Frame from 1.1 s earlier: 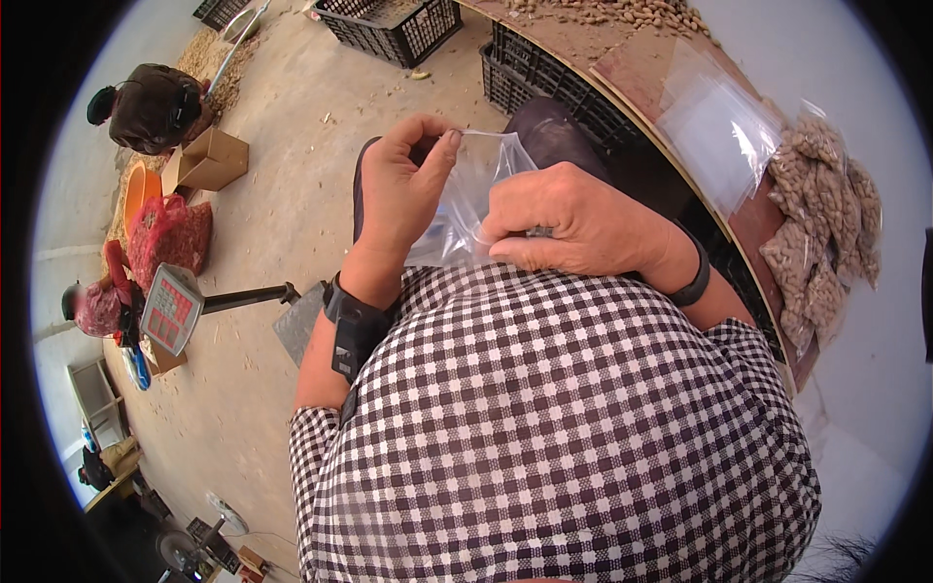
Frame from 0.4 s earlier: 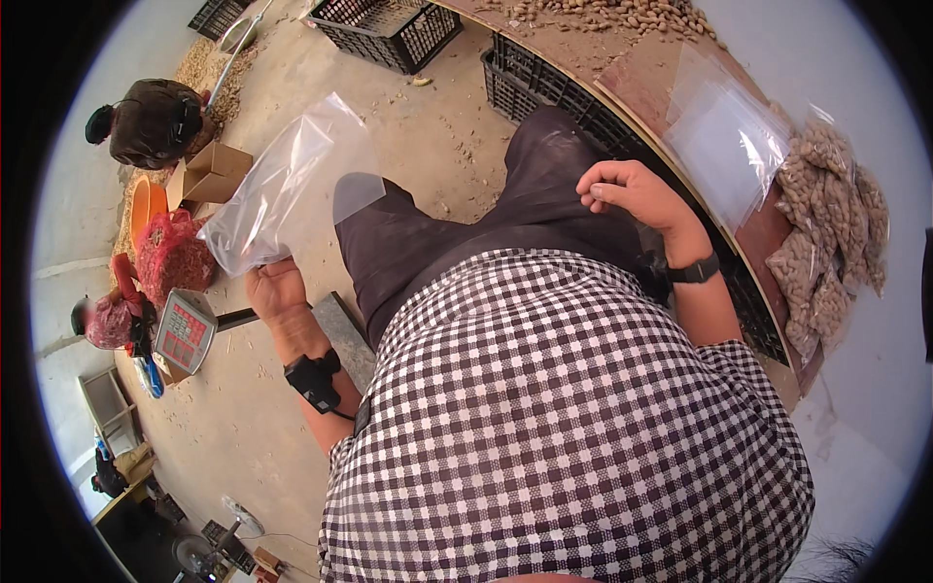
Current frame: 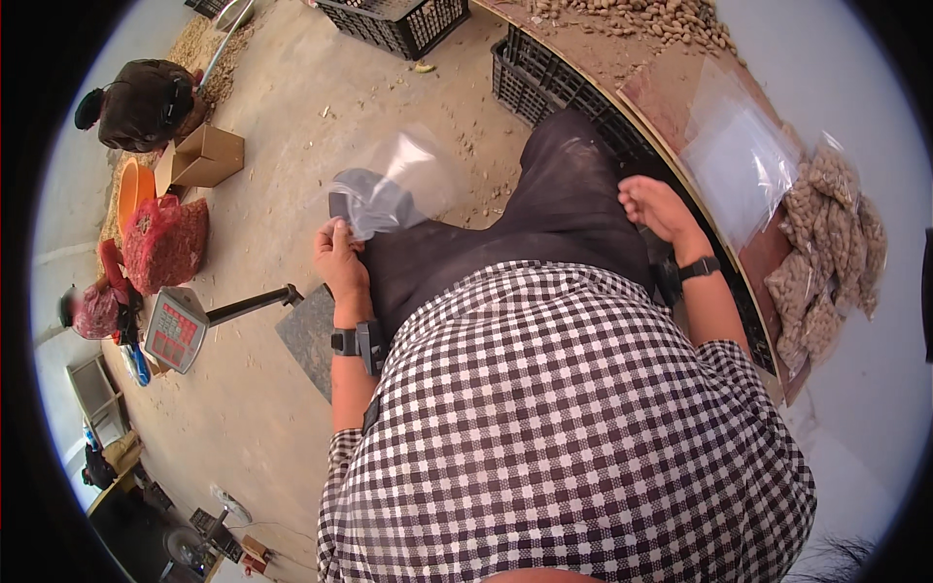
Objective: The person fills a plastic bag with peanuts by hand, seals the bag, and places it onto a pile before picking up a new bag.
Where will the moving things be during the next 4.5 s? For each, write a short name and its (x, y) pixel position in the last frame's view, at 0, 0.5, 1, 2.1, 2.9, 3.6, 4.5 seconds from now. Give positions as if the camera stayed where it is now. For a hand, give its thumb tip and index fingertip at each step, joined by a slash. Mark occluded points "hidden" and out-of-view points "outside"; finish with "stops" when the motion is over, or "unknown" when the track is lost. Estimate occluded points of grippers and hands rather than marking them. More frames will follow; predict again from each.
clear plastic zip bag: (391, 187) (388, 190) (383, 196) (389, 170) (380, 156) (389, 87) (388, 71)
light gray plastic stool: hidden hidden hidden (496, 271) (443, 216) (420, 201) (415, 177)
left hand: (339, 220)/(341, 219) (347, 201)/(350, 205) (349, 200)/(351, 205) (356, 179)/(356, 170) (351, 151)/(350, 152) (367, 80)/(368, 79) (366, 59)/(366, 59)

